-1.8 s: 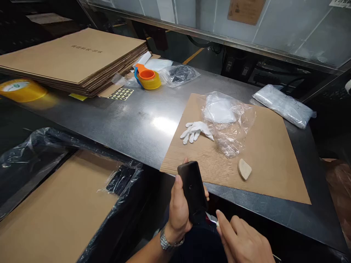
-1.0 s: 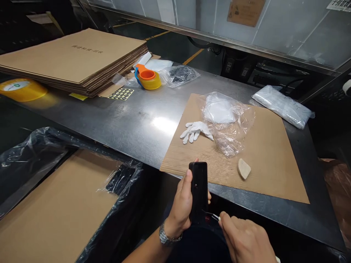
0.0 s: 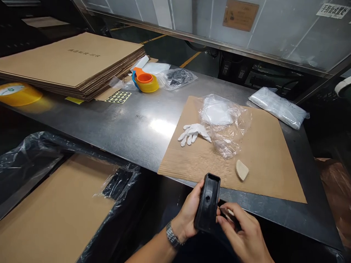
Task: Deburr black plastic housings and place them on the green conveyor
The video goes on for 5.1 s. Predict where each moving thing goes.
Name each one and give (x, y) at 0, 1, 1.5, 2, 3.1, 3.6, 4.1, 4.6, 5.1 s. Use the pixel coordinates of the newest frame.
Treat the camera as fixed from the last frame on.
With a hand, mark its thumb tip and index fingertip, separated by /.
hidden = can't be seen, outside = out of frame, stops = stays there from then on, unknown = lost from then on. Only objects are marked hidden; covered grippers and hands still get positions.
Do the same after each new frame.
black plastic housing: (208, 203) hidden hidden hidden (215, 212) (205, 188) (196, 206) (196, 209) (197, 209)
cream-handled utility knife: (230, 218) hidden hidden hidden (238, 197) (233, 204) (226, 196) (215, 201) (215, 202)
left hand: (206, 181)/(219, 198) (173, 182)/(181, 178) unknown
right hand: (220, 218)/(218, 214) (211, 186)/(211, 179) unknown

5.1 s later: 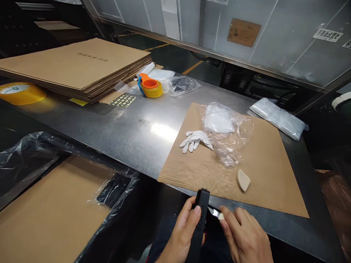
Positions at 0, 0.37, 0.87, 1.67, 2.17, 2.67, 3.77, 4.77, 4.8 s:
black plastic housing: (199, 223) (199, 225) (199, 225) (199, 225) (204, 224) (203, 226) (203, 220) (223, 212) (223, 212)
cream-handled utility knife: (218, 215) (222, 210) (221, 211) (225, 207) (230, 210) (225, 211) (220, 207) (259, 219) (260, 219)
left hand: (201, 205)/(206, 200) (201, 206)/(206, 201) (201, 207)/(206, 202) (200, 207)/(205, 203) (206, 215)/(209, 202) (206, 215)/(208, 200) (204, 205)/(201, 196) stops
right hand: (224, 222)/(220, 209) (227, 218)/(224, 204) (227, 219)/(222, 206) (229, 214)/(225, 198) (215, 211)/(217, 217) (211, 205)/(212, 208) (208, 199)/(206, 198) (242, 223)/(233, 210) (242, 223)/(233, 209)

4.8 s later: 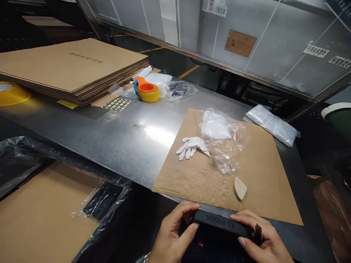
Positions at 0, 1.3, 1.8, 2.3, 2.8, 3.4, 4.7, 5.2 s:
black plastic housing: (220, 226) (226, 251) (225, 250) (226, 249) (224, 251) (221, 260) outside (220, 261)
cream-handled utility knife: (257, 233) (267, 239) (267, 237) (267, 236) (265, 238) (259, 240) (259, 252) (255, 238)
left hand: (200, 220)/(199, 210) outside/(202, 242) outside/(190, 252) outside/(203, 245) (205, 245)/(217, 236) outside/(227, 256) outside (209, 254)/(226, 259)
right hand: (240, 237)/(231, 222) (252, 259)/(236, 235) (252, 257)/(236, 234) (251, 254)/(236, 234) (250, 256)/(235, 235) (245, 259)/(230, 239) outside/(231, 247) (242, 254)/(230, 237)

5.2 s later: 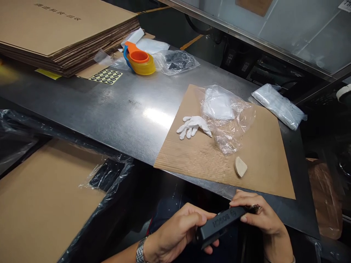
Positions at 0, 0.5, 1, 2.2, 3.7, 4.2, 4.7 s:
black plastic housing: (221, 226) (221, 227) (222, 228) (228, 232) hidden hidden hidden
cream-handled utility knife: (254, 208) (254, 207) (253, 207) (258, 206) hidden (256, 165) (256, 165)
left hand: (211, 220)/(227, 224) (208, 220)/(226, 227) (208, 222)/(225, 233) (212, 256)/(232, 227) unknown
right hand: (241, 220)/(231, 207) (242, 221)/(231, 208) (242, 220)/(230, 208) (249, 220)/(237, 208) (227, 121)/(226, 121) (221, 114)/(221, 111) (226, 110)/(225, 110)

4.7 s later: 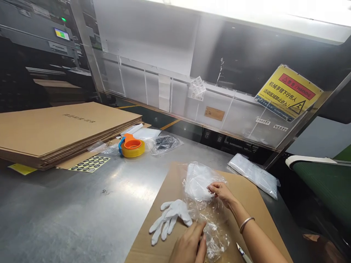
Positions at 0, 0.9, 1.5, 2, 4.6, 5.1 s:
small clear plastic bag: (207, 201) (199, 237) outside outside hidden hidden
left hand: (202, 238)/(209, 226) (189, 234)/(198, 223) outside outside unknown
right hand: (207, 187)/(206, 187) (203, 237)/(200, 242) outside outside outside unknown

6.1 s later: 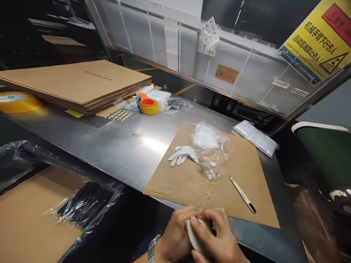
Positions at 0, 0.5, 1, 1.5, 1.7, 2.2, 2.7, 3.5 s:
beige wedge-shaped polishing pad: (195, 237) (204, 258) (208, 196) (232, 194) (227, 200) (252, 255) outside hidden
black plastic housing: (204, 225) (188, 253) (194, 197) (208, 195) (216, 225) outside (206, 262) (187, 199)
left hand: (203, 224)/(210, 230) outside (197, 188)/(202, 171) (211, 173)/(219, 200) (228, 194)/(233, 216) (235, 223)/outside (201, 216)/(218, 213) (187, 182)/(194, 189)
right hand: (205, 249)/(200, 220) outside/(194, 239) (208, 210)/(210, 187) (233, 207)/(234, 186) (232, 216)/(227, 191) outside/(250, 250) outside unknown

